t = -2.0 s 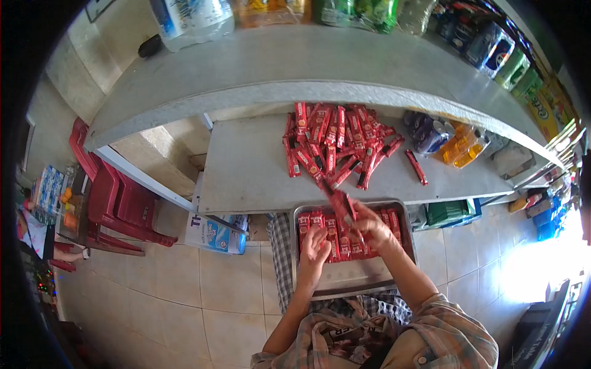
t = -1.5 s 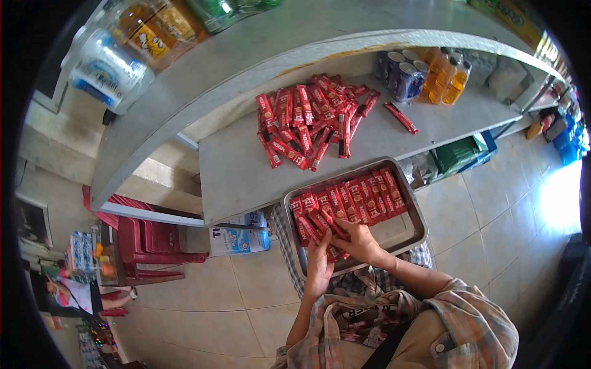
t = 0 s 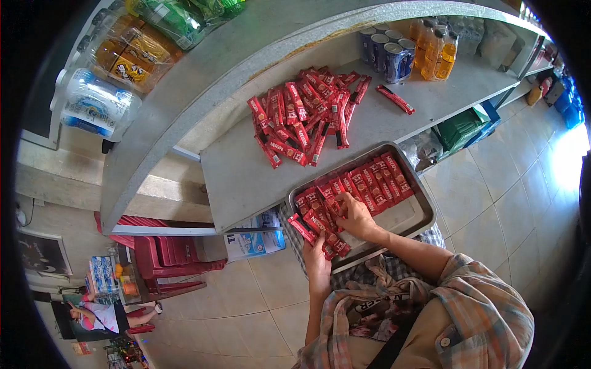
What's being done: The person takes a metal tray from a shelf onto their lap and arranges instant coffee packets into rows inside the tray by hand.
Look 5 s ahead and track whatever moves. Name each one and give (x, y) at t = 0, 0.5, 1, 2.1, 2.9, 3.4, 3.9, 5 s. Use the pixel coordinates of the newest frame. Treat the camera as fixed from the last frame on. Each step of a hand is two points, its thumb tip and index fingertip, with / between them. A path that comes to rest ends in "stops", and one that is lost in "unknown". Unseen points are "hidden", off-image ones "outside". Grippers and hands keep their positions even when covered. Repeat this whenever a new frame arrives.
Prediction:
bunch of red coffee packets: (319, 233) (317, 235) (314, 223) (316, 209) (316, 209) hidden hidden hidden
bunch of red coffee packets: hidden hidden hidden hidden (339, 123) (336, 119) (357, 149) (354, 243)
left hand: (320, 230)/(318, 223) (316, 232)/(313, 225) (313, 220)/(319, 206) (330, 222)/(320, 211) (351, 222)/(345, 204) (362, 223)/(357, 201) (348, 216)/(339, 205) (356, 239)/(354, 227)
right hand: (337, 220)/(338, 198) (333, 223)/(330, 214) (352, 207)/(354, 202) (363, 200)/(369, 195) (353, 187)/(356, 181) (315, 129)/(346, 100) (357, 148)/(354, 138) (382, 190)/(373, 176)

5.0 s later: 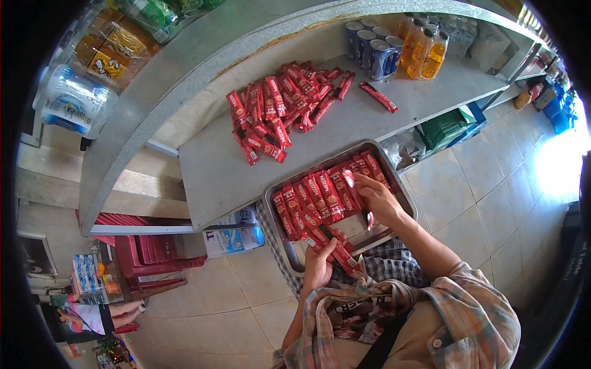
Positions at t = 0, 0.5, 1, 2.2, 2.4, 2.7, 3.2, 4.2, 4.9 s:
bunch of red coffee packets: (331, 244) (325, 241) (325, 242) (313, 225) (315, 225) (325, 223) (323, 223) (318, 233) (321, 232)
left hand: (333, 239)/(331, 227) (328, 237)/(326, 229) (328, 237)/(325, 227) (310, 222)/(307, 215) (315, 222)/(312, 214) (326, 219)/(322, 210) (326, 220)/(322, 214) (304, 225)/(308, 213) (304, 226)/(311, 208)
right hand: (360, 189)/(352, 175) (352, 203)/(353, 181) (351, 200)/(352, 183) (342, 234)/(343, 221) (367, 196)/(371, 185) (353, 210)/(353, 193) (354, 203)/(355, 188) (369, 193)/(369, 182) (330, 238)/(331, 231)

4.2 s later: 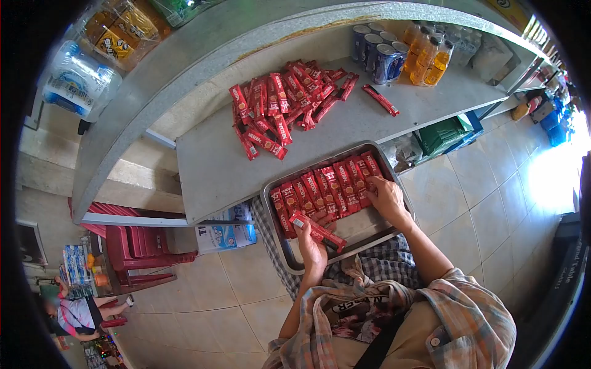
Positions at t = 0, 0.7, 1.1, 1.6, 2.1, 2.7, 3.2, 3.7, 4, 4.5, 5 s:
red coffee packet: (380, 100) (380, 100) (380, 100) (380, 100) (380, 100) (381, 99) (381, 138) (376, 168) stops
bunch of red coffee packets: hidden hidden hidden hidden hidden hidden hidden hidden hidden (266, 100) (281, 94)
left hand: (303, 222)/(307, 211) (304, 223)/(311, 205) (304, 223)/(323, 208) (306, 221)/(324, 210) (311, 220)/(324, 212) (319, 221)/(325, 212) (323, 220)/(327, 211) (324, 221)/(326, 212) (327, 220)/(328, 211) (304, 178)/(300, 169) (296, 90)/(255, 89)
right hand: (368, 193)/(368, 183) (329, 236)/(329, 230) (379, 183)/(380, 177) (374, 190)/(379, 176) (382, 178)/(383, 167) (389, 111)/(394, 103) (396, 146)/(391, 148) (387, 180)/(390, 173) (377, 183)/(376, 172) (384, 175)/(395, 158) (386, 174)/(396, 158)

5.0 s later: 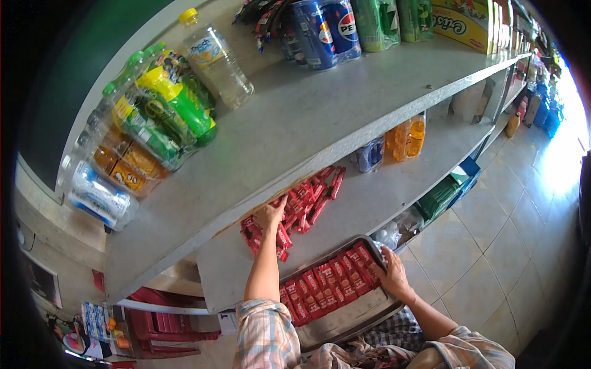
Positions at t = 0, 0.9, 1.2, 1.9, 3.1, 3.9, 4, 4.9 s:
bunch of red coffee packets: (275, 205) (273, 262) (310, 312) (320, 318) (317, 320) (320, 318) (319, 318) (312, 314)
left hand: (288, 197)/(254, 198) (264, 252)/(263, 245) (319, 309)/(313, 299) (325, 315)/(327, 309) (323, 315)/(324, 308) (324, 316)/(326, 309) (325, 316)/(326, 309) (330, 316)/(319, 307)
right hand: (375, 266)/(384, 247) (350, 282)/(350, 272) (328, 311)/(329, 304) (380, 296)/(384, 284) (378, 290)/(377, 281) (374, 280)/(369, 267) (375, 278)/(370, 267) (368, 286)/(369, 286)

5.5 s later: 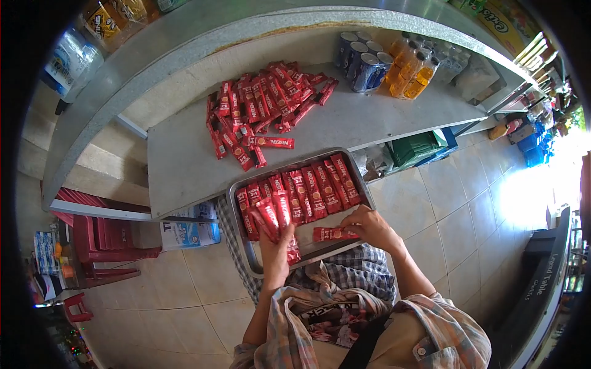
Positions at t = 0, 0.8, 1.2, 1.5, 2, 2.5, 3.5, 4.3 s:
bunch of red coffee packets: (276, 221) (336, 224) (311, 212) (310, 213) (311, 218) (318, 220) (311, 217) (325, 221)
left hand: (289, 226)/(277, 216) (340, 231)/(329, 209) (322, 221)/(311, 206) (317, 223)/(314, 209) (325, 229)/(320, 214) (332, 233)/(322, 213) (317, 223)/(309, 216) (328, 222)/(325, 209)
right hand: (349, 230)/(343, 225) (360, 212)/(357, 201) (346, 225)/(340, 216) (354, 220)/(349, 214) (353, 216)/(351, 204) (367, 202)/(362, 199) (348, 220)/(347, 210) (341, 215)/(338, 211)

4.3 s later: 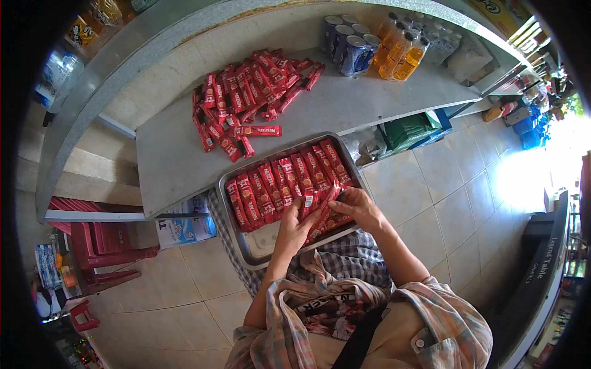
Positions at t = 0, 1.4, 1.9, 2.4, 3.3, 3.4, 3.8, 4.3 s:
bunch of red coffee packets: (316, 208) (315, 204) (330, 214) (334, 212) (345, 212) stops
bunch of red coffee packets: (248, 137) (248, 137) (248, 137) (248, 137) (251, 138) (252, 137) (278, 167) (290, 226)
left hand: (319, 209)/(315, 196) (317, 194)/(312, 188) (315, 221)/(312, 219) (320, 222)/(310, 221) (240, 137)/(246, 131) (241, 136)/(247, 130) (280, 178)/(281, 174) (283, 233)/(280, 225)
right hand: (332, 201)/(329, 197) (336, 217)/(329, 208) (354, 205)/(350, 198) (352, 215)/(346, 206) (357, 199)/(356, 193) (357, 199)/(356, 193) (346, 200)/(343, 193) (307, 229)/(304, 223)

